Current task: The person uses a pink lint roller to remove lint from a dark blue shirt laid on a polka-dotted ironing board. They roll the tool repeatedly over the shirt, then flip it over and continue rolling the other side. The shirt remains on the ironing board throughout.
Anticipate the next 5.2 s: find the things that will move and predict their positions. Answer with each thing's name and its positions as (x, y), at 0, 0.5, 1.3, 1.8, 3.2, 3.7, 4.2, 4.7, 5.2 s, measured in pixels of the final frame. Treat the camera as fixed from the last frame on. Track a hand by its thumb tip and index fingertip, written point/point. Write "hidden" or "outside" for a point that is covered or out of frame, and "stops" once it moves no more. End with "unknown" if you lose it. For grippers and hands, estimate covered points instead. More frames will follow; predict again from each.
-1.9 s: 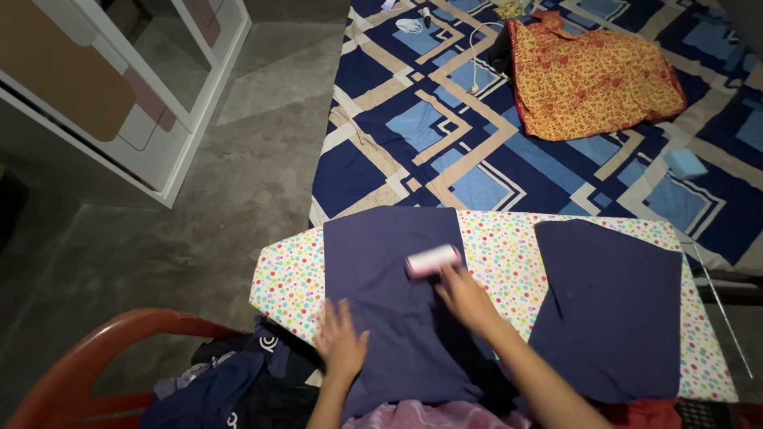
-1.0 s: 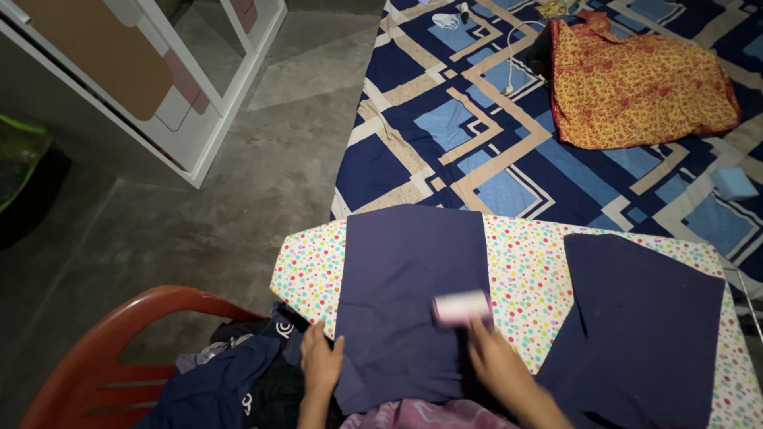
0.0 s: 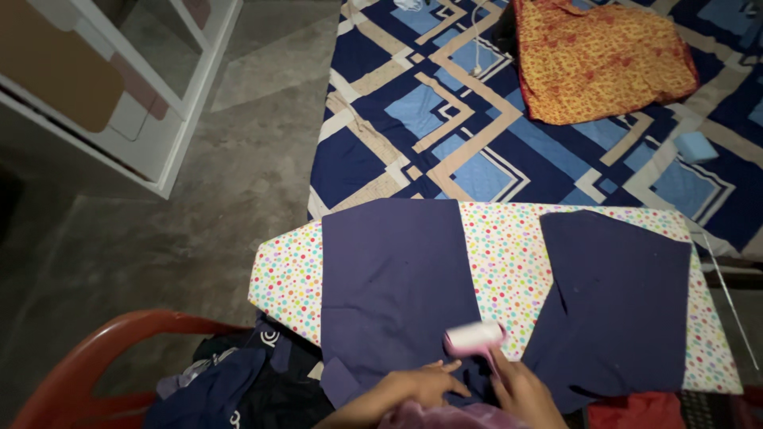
pink lint roller: (477, 343) (439, 253) (413, 271) (425, 300) (381, 350) (389, 251) (377, 283) (363, 321) (351, 223)
left hand: (444, 408)/(467, 394) (382, 317)/(364, 285) (340, 309)/(337, 281) (389, 300)/(358, 292) (384, 387)/(380, 374) (385, 274)/(388, 282) (380, 324)/(372, 315) (368, 370)/(360, 352) (353, 244)/(349, 250)
right hand: (494, 383)/(492, 343) (437, 294)/(444, 257) (417, 300)/(415, 278) (437, 330)/(432, 307) (479, 348)/(456, 313) (479, 355)/(450, 316) (477, 356)/(451, 316) (469, 355)/(449, 318) (466, 353)/(443, 317)

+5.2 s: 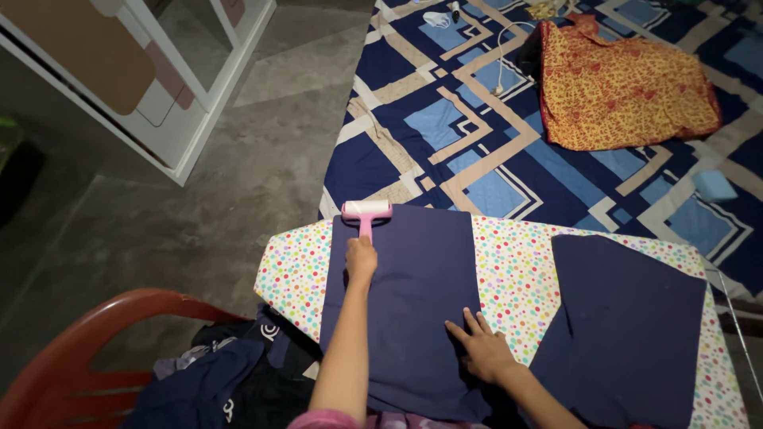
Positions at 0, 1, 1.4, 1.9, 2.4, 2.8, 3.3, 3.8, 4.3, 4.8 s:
pink lint roller: (366, 218) (351, 244) (360, 317) (366, 274) (390, 232) (388, 296) (425, 220) (392, 324) (435, 227) (415, 292)
left hand: (365, 239)/(361, 244) (346, 274)/(350, 282) (352, 369)/(351, 354) (359, 309)/(359, 312) (379, 256)/(379, 266) (383, 338)/(379, 332) (414, 242)/(413, 250) (379, 372)/(382, 349) (429, 251)/(431, 260) (399, 324)/(398, 332)
right hand: (467, 361)/(448, 321) (461, 352)/(446, 323) (464, 356)/(445, 314) (470, 359)/(450, 325) (472, 362)/(453, 322) (473, 359)/(456, 321) (478, 354)/(462, 318) (482, 362)/(472, 340) (549, 310)/(554, 303) (457, 343)/(467, 294)

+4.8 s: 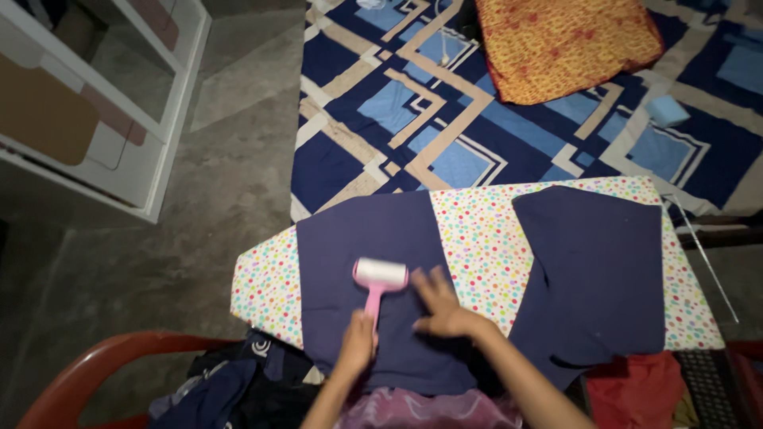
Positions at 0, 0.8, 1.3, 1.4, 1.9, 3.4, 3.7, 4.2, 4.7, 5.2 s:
pink lint roller: (378, 282) (384, 287) (416, 244) (408, 288) (402, 205) (405, 257) (389, 214) (415, 290) (393, 264) (368, 224)
left hand: (368, 317)/(370, 325) (373, 311)/(376, 326) (411, 272)/(413, 284) (399, 318)/(402, 327) (420, 257)/(423, 251) (337, 353)/(314, 325) (338, 356)/(315, 324) (348, 356)/(324, 326) (342, 346)/(322, 321) (321, 347)/(310, 325)
right hand: (421, 323)/(422, 273) (541, 311)/(536, 311) (505, 294)/(505, 277) (491, 305)/(488, 291) (414, 230)/(411, 211) (418, 301)/(420, 260) (393, 255)/(400, 214) (434, 333)/(425, 288) (413, 313)/(406, 270) (380, 268)/(380, 229)

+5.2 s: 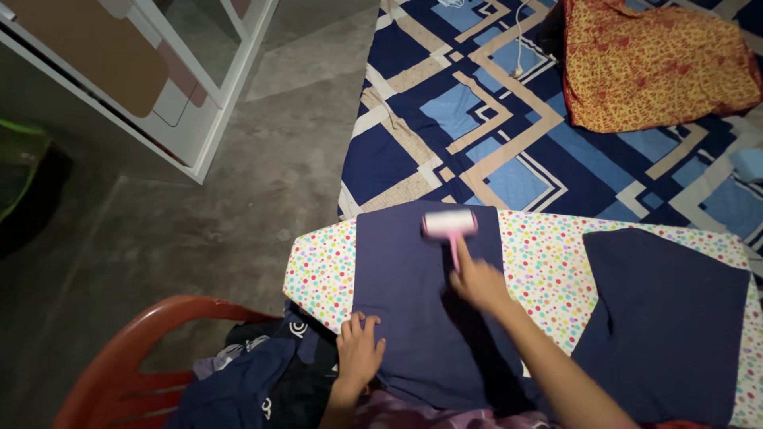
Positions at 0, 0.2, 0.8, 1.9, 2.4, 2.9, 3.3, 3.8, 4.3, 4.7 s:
pink lint roller: (451, 230) (436, 212) (408, 223) (379, 229) (371, 253) (412, 316) (348, 246) (447, 303) (390, 279) (431, 290)
left hand: (383, 343)/(376, 319) (369, 341)/(363, 318) (353, 287)/(346, 285) (273, 234)/(285, 233) (282, 240)/(271, 218) (290, 262)/(274, 237) (307, 277)/(296, 245) (291, 290)/(284, 268) (305, 269)/(300, 246) (293, 224)/(294, 226)
right hand: (457, 277)/(462, 237) (426, 254)/(441, 217) (415, 265)/(419, 225) (383, 275)/(386, 233) (385, 299)/(380, 259) (441, 358)/(423, 310) (391, 278)/(366, 249) (489, 331)/(464, 297) (415, 299)/(410, 282) (446, 314)/(446, 294)

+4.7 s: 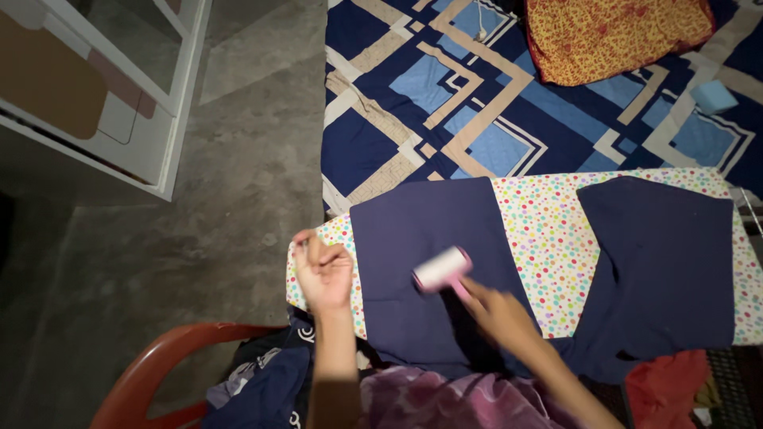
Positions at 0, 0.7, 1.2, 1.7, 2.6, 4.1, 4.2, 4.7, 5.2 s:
pink lint roller: (446, 275) (484, 310) (473, 233) (486, 225) (495, 208) (507, 269) (479, 236) (534, 320) (439, 234)
left hand: (297, 236)/(300, 237) (329, 240)/(338, 267) (409, 257)/(387, 222) (414, 253)/(379, 217) (403, 196)/(417, 190) (418, 302)/(405, 282) (414, 297)/(415, 289) (337, 340)/(281, 343) (407, 316)/(374, 277)
right hand: (466, 296)/(461, 276) (502, 351)/(504, 324) (500, 271)/(497, 248) (498, 252)/(503, 236) (506, 232)/(510, 218) (528, 286)/(522, 263) (497, 253)/(494, 232) (565, 348)/(553, 321) (462, 266)/(455, 239)

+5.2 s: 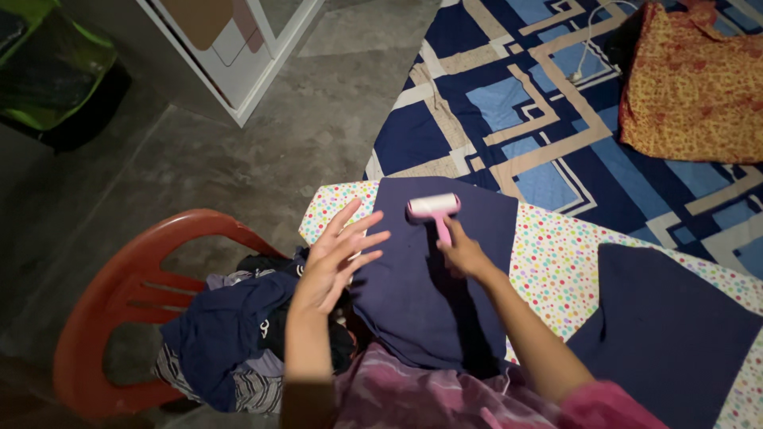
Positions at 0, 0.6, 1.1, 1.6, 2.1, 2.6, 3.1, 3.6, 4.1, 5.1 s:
pink lint roller: (435, 212) (430, 214) (450, 296) (397, 207) (428, 263) (460, 289) (504, 279) (505, 305) (492, 332) (479, 272)
left hand: (353, 237)/(346, 201) (331, 237)/(298, 210) (247, 240)/(269, 240) (322, 220)/(293, 205) (310, 231)/(321, 221) (353, 258)/(346, 253) (378, 274)/(367, 241) (354, 289)/(365, 273) (362, 281)/(357, 264) (334, 242)/(336, 242)
right hand: (442, 247)/(448, 223) (439, 246)/(445, 222) (471, 333)/(472, 299) (407, 238)/(408, 214) (446, 295)/(449, 269) (473, 322)/(486, 311) (492, 312)/(498, 306) (508, 353)/(511, 338) (502, 370)/(507, 342) (472, 308)/(481, 278)

